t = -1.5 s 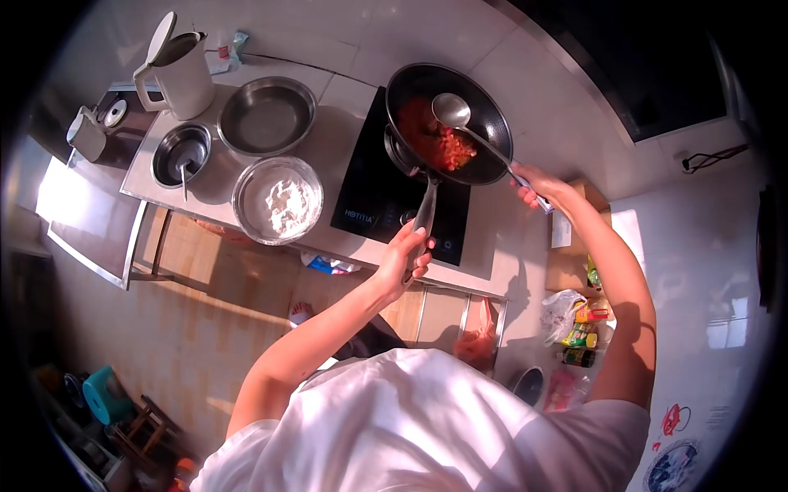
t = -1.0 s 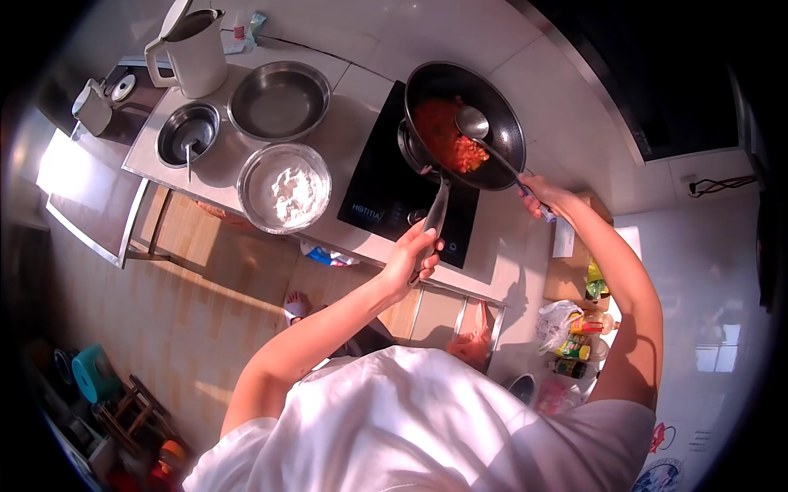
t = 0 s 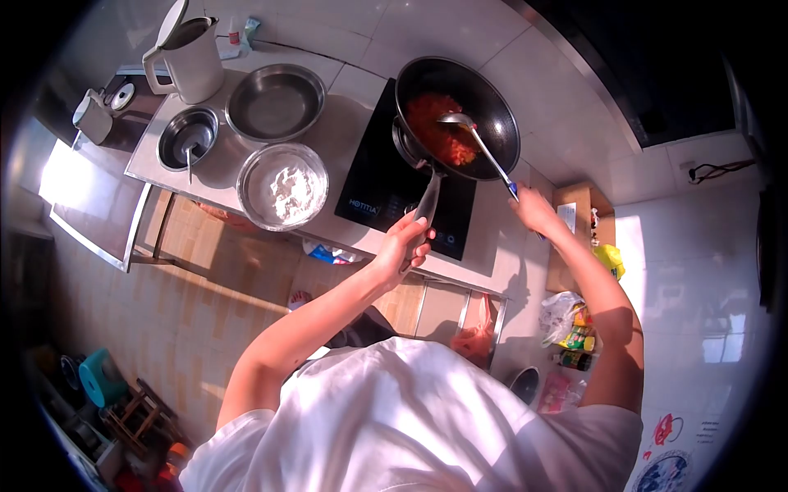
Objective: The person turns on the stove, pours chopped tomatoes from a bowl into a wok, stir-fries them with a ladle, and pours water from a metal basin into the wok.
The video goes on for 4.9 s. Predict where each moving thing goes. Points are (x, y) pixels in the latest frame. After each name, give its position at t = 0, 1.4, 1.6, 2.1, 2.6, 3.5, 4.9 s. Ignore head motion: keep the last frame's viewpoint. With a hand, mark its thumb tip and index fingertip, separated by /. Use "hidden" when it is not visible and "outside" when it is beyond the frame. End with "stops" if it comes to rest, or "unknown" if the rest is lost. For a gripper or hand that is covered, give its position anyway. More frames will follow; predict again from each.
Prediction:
steel ladle with blue grip: (488, 153) (480, 140) (477, 150) (518, 168) (515, 167) (497, 165) (504, 177)
left hand: (424, 219)/(426, 224) (385, 228)/(385, 213) (396, 231)/(399, 208) (415, 209)/(414, 204) (316, 250)/(313, 214) (320, 282)/(320, 253) (422, 222)/(431, 224)
right hand: (511, 201)/(518, 194) (502, 183)/(510, 178) (507, 196)/(514, 188) (551, 218)/(555, 198) (542, 217)/(544, 202) (525, 204)/(528, 190) (521, 183)/(514, 205)

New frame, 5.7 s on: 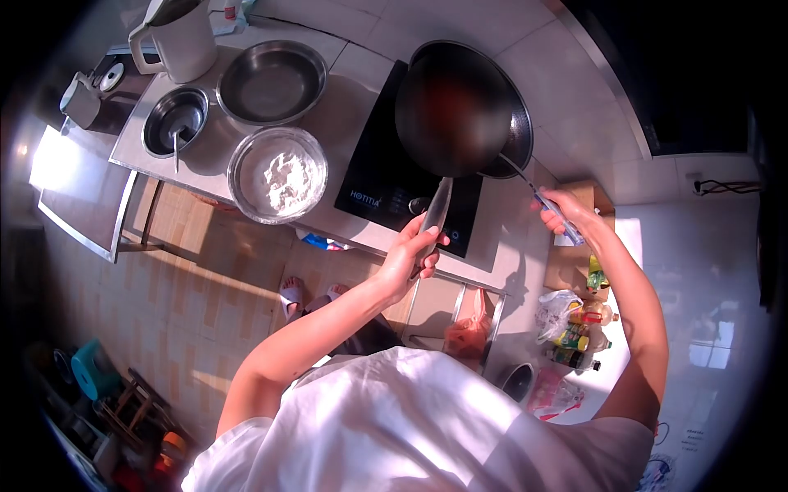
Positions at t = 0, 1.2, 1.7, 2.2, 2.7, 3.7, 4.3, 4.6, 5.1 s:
steel ladle with blue grip: (517, 170) (530, 176) (534, 185) (549, 162) (509, 161) (532, 140) (526, 161) (541, 181) (548, 168)
left hand: (436, 230)/(439, 221) (436, 230)/(438, 227) (437, 229)/(438, 228) (429, 223)/(443, 225) (431, 224)/(443, 216) (437, 213)/(446, 205) stops
right hand: (541, 189)/(535, 209) (560, 219)/(571, 213) (565, 225)/(556, 199) (560, 192)/(559, 183) (533, 193)/(522, 183) (553, 189)/(551, 173) (548, 207)/(549, 193) (572, 234)/(572, 213) (572, 213)/(572, 198)

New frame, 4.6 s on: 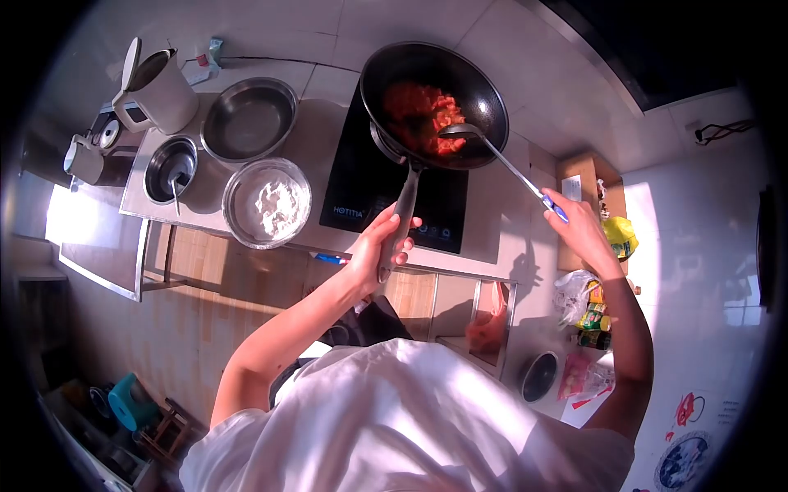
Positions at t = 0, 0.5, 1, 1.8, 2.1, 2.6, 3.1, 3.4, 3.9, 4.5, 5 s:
steel ladle with blue grip: (506, 162) (512, 147) (507, 163) (489, 162) (477, 162) (487, 148) (491, 147) (484, 150) (483, 153) (515, 164) (524, 158)
right hand: (550, 212)/(548, 189) (546, 189)/(545, 173) (540, 204)/(540, 185) (533, 211)/(526, 193) (519, 204)/(515, 187) (527, 194)/(526, 177) (533, 200)/(530, 178) (528, 193)/(526, 170) (526, 199)/(525, 177) (550, 208)/(550, 186) (565, 196)/(562, 176)

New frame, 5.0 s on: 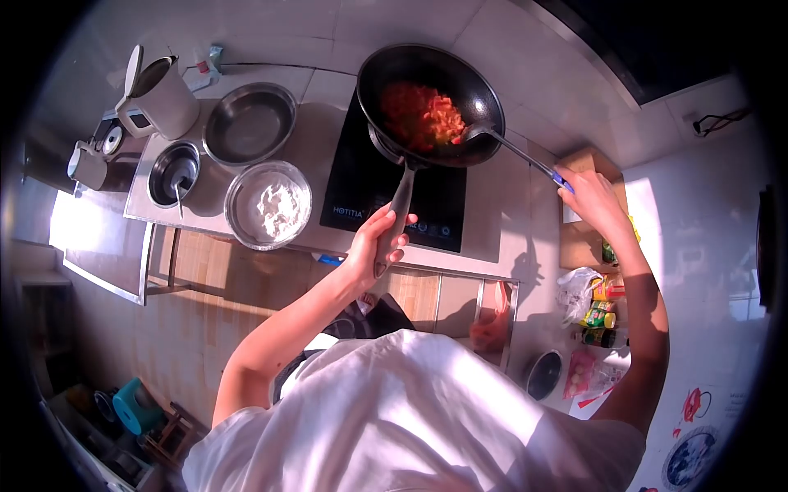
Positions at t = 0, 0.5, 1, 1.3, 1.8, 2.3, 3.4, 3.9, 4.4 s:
black wok with long handle: (430, 108) (433, 108) (431, 109) (431, 109) (431, 109) (430, 109) (428, 109) (423, 108) (412, 105)
steel ladle with blue grip: (518, 153) (486, 123) (446, 131) (492, 141) (478, 161) (473, 153) (482, 163) (485, 156) (474, 121)
left hand: (393, 212)/(405, 208) (388, 209)/(405, 203) (365, 226)/(378, 213) (323, 239)/(333, 223) (361, 229)/(373, 216) (387, 216)/(399, 204) stops
right hand: (561, 189)/(557, 169) (512, 163)/(506, 149) (490, 169)/(487, 150) (535, 193)/(530, 173) (521, 203)/(517, 182) (513, 199)/(510, 183) (520, 185)/(505, 197) (513, 163)/(528, 184) (491, 130)/(503, 148)

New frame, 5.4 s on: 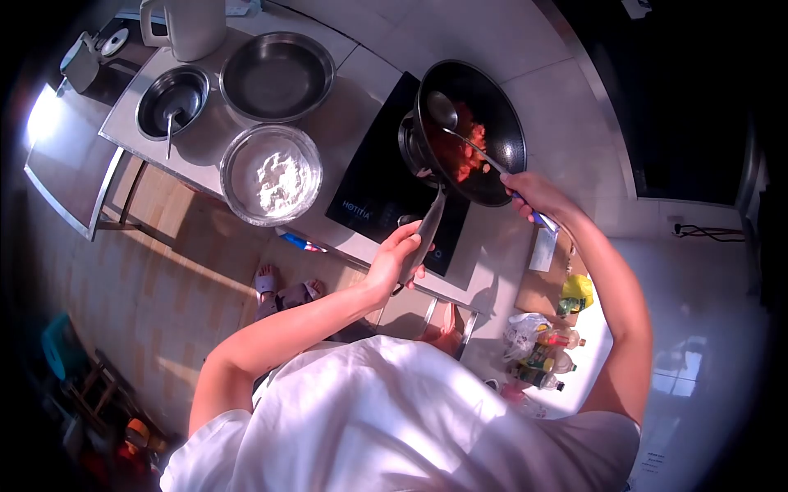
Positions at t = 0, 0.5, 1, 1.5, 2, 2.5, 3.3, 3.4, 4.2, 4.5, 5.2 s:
steel ladle with blue grip: (486, 157) (490, 184) (514, 189) (520, 196) (515, 207) (506, 215) (517, 205) (529, 196) (524, 192) (519, 187) (517, 175)
right hand: (506, 176)/(516, 195) (515, 213)/(526, 236) (526, 215)/(537, 238) (536, 220)/(546, 236) (530, 230)/(538, 249) (517, 231)/(527, 248) (533, 218)/(540, 236) (542, 218)/(548, 237) (529, 204)/(538, 221) (524, 203)/(533, 220) (523, 196)/(530, 220)

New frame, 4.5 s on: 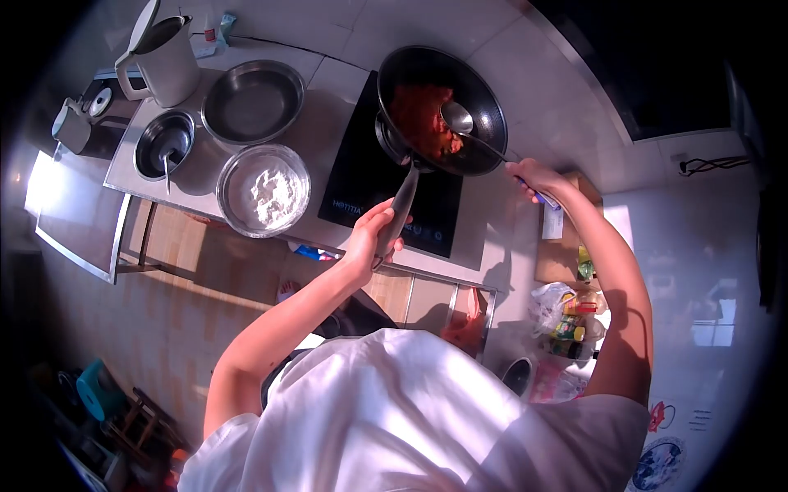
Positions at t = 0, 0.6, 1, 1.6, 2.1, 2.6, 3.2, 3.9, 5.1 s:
steel ladle with blue grip: (496, 151) (491, 139) (471, 120) (463, 141) (480, 153) (480, 158) (505, 121) (452, 135) (453, 152)
left hand: (391, 211)/(399, 200) (391, 212)/(400, 199) (387, 210)/(395, 198) (390, 210)/(399, 199) (391, 212)/(400, 199) (391, 213)/(402, 200) (390, 210)/(401, 200) (321, 242)/(332, 234) (316, 245)/(327, 238)
right hand: (505, 166)/(518, 181) (502, 159)/(515, 181) (478, 123)/(491, 138) (484, 158)/(501, 177) (491, 173)/(504, 184) (497, 180)/(506, 190) (534, 182)/(543, 172) (491, 187)/(485, 168) (492, 205)/(487, 187)

